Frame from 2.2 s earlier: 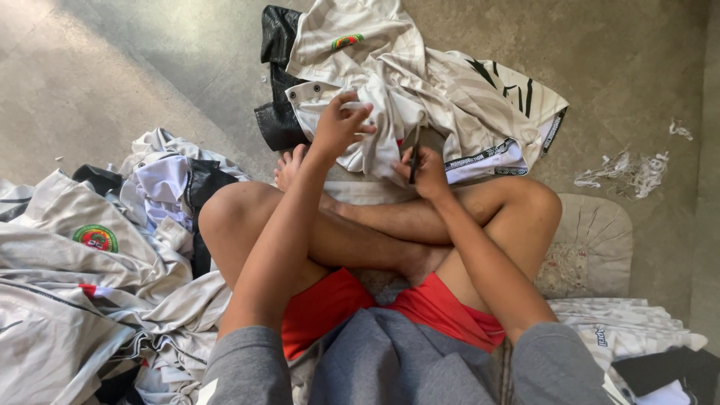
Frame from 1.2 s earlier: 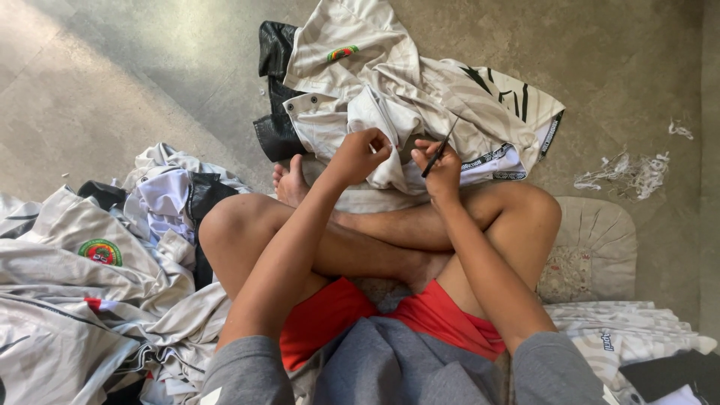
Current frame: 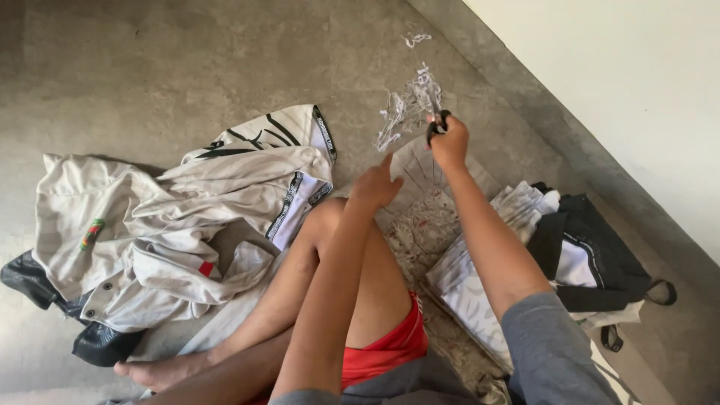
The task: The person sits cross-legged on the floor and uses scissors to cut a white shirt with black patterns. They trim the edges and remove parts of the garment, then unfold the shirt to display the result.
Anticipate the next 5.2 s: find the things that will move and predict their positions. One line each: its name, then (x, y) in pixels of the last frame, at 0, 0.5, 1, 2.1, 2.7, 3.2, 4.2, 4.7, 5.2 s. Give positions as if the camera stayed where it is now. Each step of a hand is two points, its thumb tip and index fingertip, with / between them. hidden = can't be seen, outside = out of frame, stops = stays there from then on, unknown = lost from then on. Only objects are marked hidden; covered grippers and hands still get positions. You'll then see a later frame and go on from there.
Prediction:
black-handled scissors: (435, 116) (361, 126) (235, 198) (249, 224) (208, 284) (219, 267) (213, 280) (206, 280) (206, 245)
white shirt with black patterns: (180, 225) (180, 225) (172, 227) (142, 252) (139, 255) (152, 246) (138, 259) (135, 260) (126, 271)
left hand: (404, 181)/(391, 158) (318, 159)/(315, 150) (128, 314)/(122, 311) (243, 286)/(212, 257) (183, 271)/(194, 281) (158, 278)/(161, 268) (181, 281)/(194, 284) (164, 288)/(169, 296) (161, 336)/(119, 326)
right hand: (432, 129)/(434, 128) (345, 133)/(356, 132) (235, 206)/(236, 202) (242, 251)/(253, 237) (213, 301)/(205, 280) (211, 269)/(216, 265) (214, 282)/(228, 273) (206, 284)/(208, 278) (200, 251)/(209, 244)

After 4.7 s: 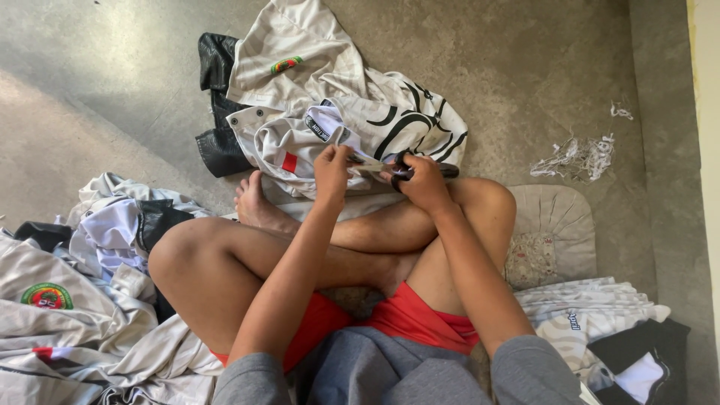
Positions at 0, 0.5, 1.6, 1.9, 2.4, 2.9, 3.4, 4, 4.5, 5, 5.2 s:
black-handled scissors: (387, 169) (406, 144) (484, 125) (457, 130) (433, 138) (385, 165) (423, 147) (371, 178) (430, 138) (409, 146) (399, 151)
white shirt with black patterns: (332, 113) (317, 116) (327, 118) (321, 115) (321, 113) (318, 122) (309, 119) (312, 117) (311, 119) (310, 113) (310, 113)
left hand: (348, 151)/(347, 159) (311, 184)/(289, 151) (337, 154)/(328, 159) (310, 130)/(308, 137) (369, 170)/(371, 132) (348, 143)/(348, 147) (308, 125)/(314, 127) (319, 145)/(321, 122) (306, 132)/(310, 123) (373, 176)/(372, 172) (362, 159)/(360, 163)
right hand: (384, 173)/(390, 169) (398, 144)/(408, 145) (451, 133)/(457, 131) (425, 136)/(435, 135) (399, 161)/(408, 151) (385, 180)/(388, 171) (398, 170)/(403, 158) (373, 195)/(375, 180) (395, 166)/(407, 158) (382, 175)/(391, 166) (379, 179)/(387, 167)

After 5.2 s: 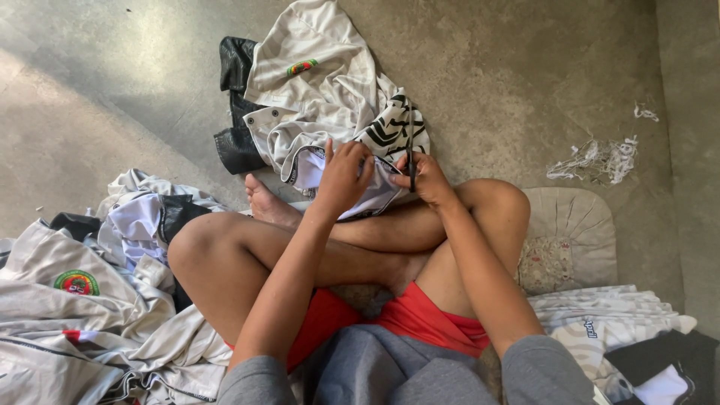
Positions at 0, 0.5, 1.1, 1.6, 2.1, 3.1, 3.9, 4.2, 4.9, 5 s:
black-handled scissors: (411, 151) (399, 156) (416, 144) (415, 144) (512, 146) (486, 145) (443, 161) (460, 144) (486, 129) (485, 130)
white shirt with black patterns: (323, 113) (323, 113) (322, 115) (322, 112) (331, 123) (340, 118) (364, 125) (363, 122) (370, 127) (369, 127)
left hand: (372, 158)/(371, 162) (345, 141)/(351, 144) (332, 132)/(338, 137) (378, 162)/(374, 132) (393, 212)/(392, 196) (286, 126)/(294, 140) (329, 160)/(318, 130) (350, 169)/(340, 141) (299, 128)/(311, 130) (302, 129)/(311, 129)
right hand: (390, 179)/(398, 167) (379, 177)/(398, 167) (391, 167)/(393, 161) (391, 170)/(392, 160) (481, 133)/(489, 140) (457, 136)/(488, 127) (423, 155)/(428, 157) (433, 130)/(443, 144) (447, 134)/(453, 130) (448, 135)/(454, 132)

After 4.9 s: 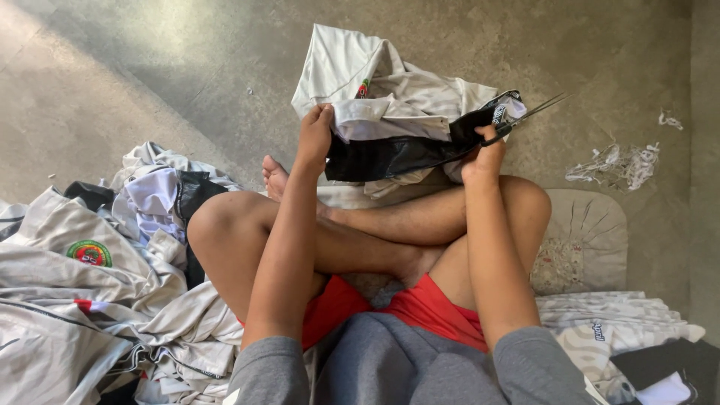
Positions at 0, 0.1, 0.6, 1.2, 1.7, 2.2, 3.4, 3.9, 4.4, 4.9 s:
black-handled scissors: (514, 123) (514, 123) (453, 145) (397, 155) (411, 145) (463, 134) (442, 132) (487, 130) (477, 133) (420, 160)
left hand: (324, 108)/(336, 111) (328, 109)/(336, 111) (379, 179)/(376, 159) (329, 146)/(314, 143) (395, 150)/(389, 142) (382, 149)/(381, 129) (386, 133)/(392, 119) (375, 175)/(366, 130) (402, 178)/(400, 160) (388, 152)/(368, 167)
right hand: (474, 125)/(479, 122) (475, 126)/(482, 124) (442, 137)/(441, 139) (393, 160)/(396, 161) (385, 166)/(406, 155) (434, 140)/(442, 136) (413, 147)/(429, 147) (446, 136)/(461, 137) (454, 129)/(451, 134) (396, 174)/(421, 160)

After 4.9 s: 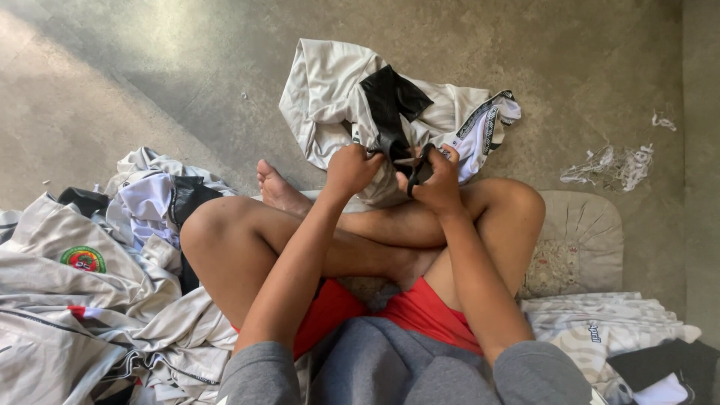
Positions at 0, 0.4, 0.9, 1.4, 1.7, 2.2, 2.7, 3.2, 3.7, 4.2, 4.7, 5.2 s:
black-handled scissors: (415, 164) (472, 142) (456, 144) (456, 143) (447, 139) (463, 143) (409, 149) (416, 155) (433, 153) (437, 150) (432, 149) (430, 151)
white shirt with black patterns: (388, 116) (390, 115) (390, 115) (394, 115) (393, 116) (393, 115) (373, 114) stops
left hand: (384, 157)/(364, 171) (383, 175)/(377, 154) (401, 158)/(397, 152) (402, 163)/(398, 147) (407, 159)/(403, 151) (389, 150)/(388, 148) (297, 119)/(266, 109) (378, 186)/(370, 174) (366, 133)/(358, 140) (401, 167)/(399, 154) (389, 156)/(393, 152) (391, 149)/(385, 162)
right hand: (392, 179)/(416, 165) (441, 138)/(451, 145) (429, 142)/(432, 144) (421, 148)/(430, 154) (413, 151)/(421, 157) (442, 136)/(449, 145) (387, 158)/(406, 135) (392, 157)/(399, 166) (398, 166)/(412, 165) (406, 154)/(420, 153) (400, 162)/(417, 157) (401, 159)/(415, 157)

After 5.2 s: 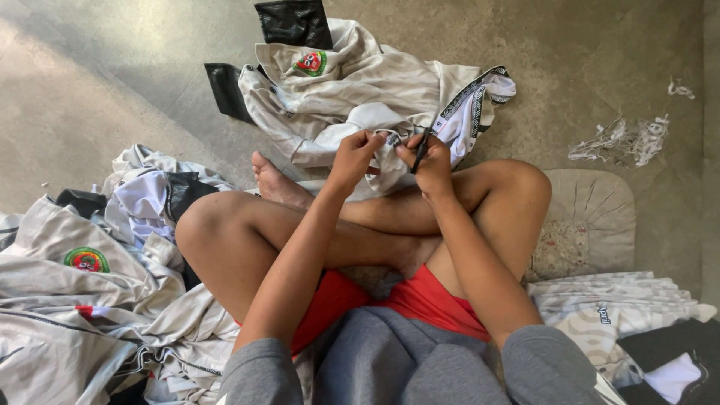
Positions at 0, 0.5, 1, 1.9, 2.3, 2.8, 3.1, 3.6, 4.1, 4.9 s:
black-handled scissors: (426, 136) (446, 130) (433, 136) (445, 130) (437, 132) (435, 135) (433, 137) (421, 134) (426, 133) (427, 134)
left hand: (385, 136)/(379, 151) (373, 148)/(381, 139) (374, 140)/(374, 133) (388, 142)/(381, 145) (400, 146)/(398, 139) (397, 142)/(396, 140) (396, 144)/(397, 133) (384, 138)/(388, 139) (382, 137)/(386, 135) (371, 134)/(378, 125)
right hand: (396, 146)/(411, 143) (412, 136)/(426, 136) (399, 147)/(413, 146) (407, 140)/(419, 139) (403, 138)/(417, 139) (403, 144)/(414, 142) (402, 147)/(412, 144) (393, 157)/(403, 151) (397, 153)/(406, 147) (401, 149)/(411, 142)

